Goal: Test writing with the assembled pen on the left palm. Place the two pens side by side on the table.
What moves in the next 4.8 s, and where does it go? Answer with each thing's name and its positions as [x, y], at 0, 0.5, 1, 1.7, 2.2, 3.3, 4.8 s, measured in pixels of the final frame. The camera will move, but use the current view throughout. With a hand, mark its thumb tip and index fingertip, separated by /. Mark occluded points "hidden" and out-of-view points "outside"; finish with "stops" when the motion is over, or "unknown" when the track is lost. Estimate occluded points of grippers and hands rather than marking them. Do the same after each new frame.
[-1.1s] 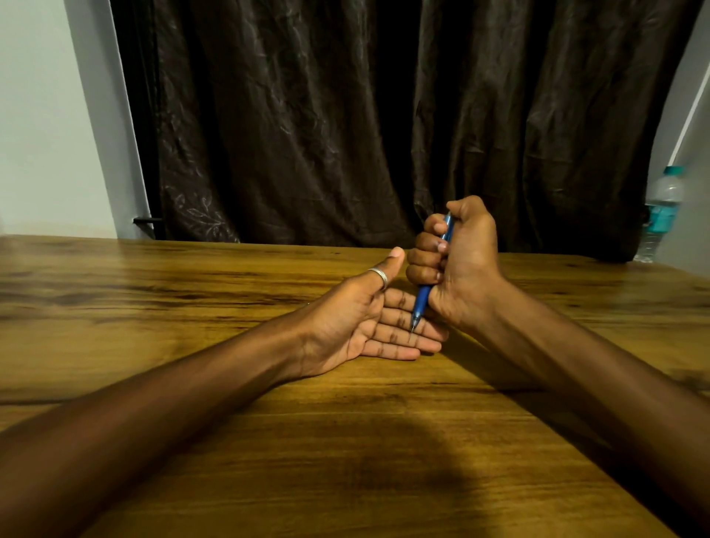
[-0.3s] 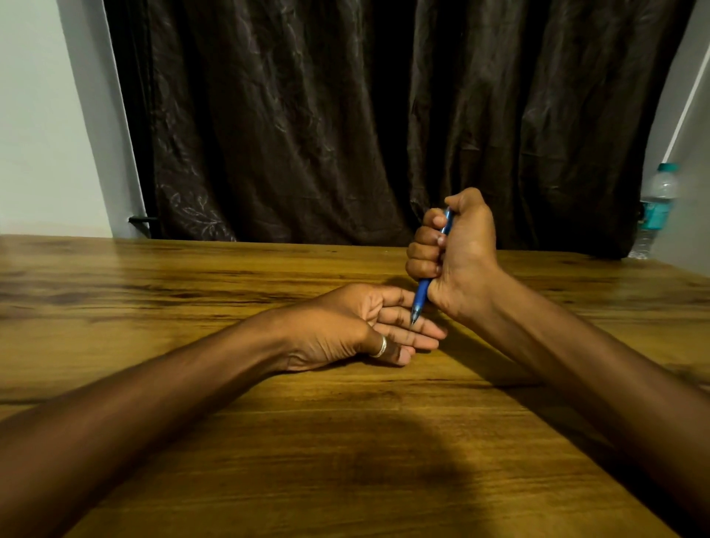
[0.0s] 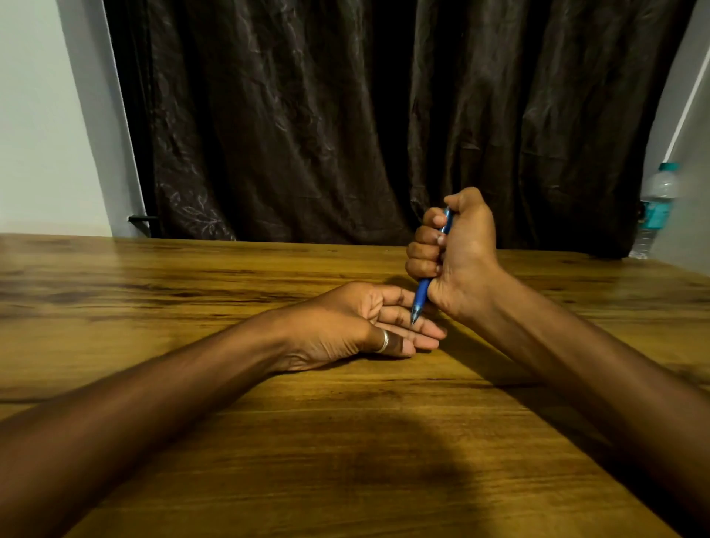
blue mechanical pencil: [433, 264] [430, 266] [426, 258] [375, 237] [390, 250] [387, 314] [386, 313]
small green lead refill tube: hidden hidden hidden hidden [328, 297] [356, 314] [355, 307]
left hand: [391, 346]/[416, 320] [410, 342]/[429, 319] [421, 301]/[428, 305] [377, 261]/[387, 272] [347, 254]/[353, 262] [367, 310]/[362, 312] [375, 357]/[335, 307]
right hand: [444, 202]/[442, 224] [441, 202]/[439, 225] [442, 196]/[429, 223] [382, 233]/[371, 230] [388, 236]/[386, 238] [375, 318]/[384, 317] [387, 355]/[417, 307]

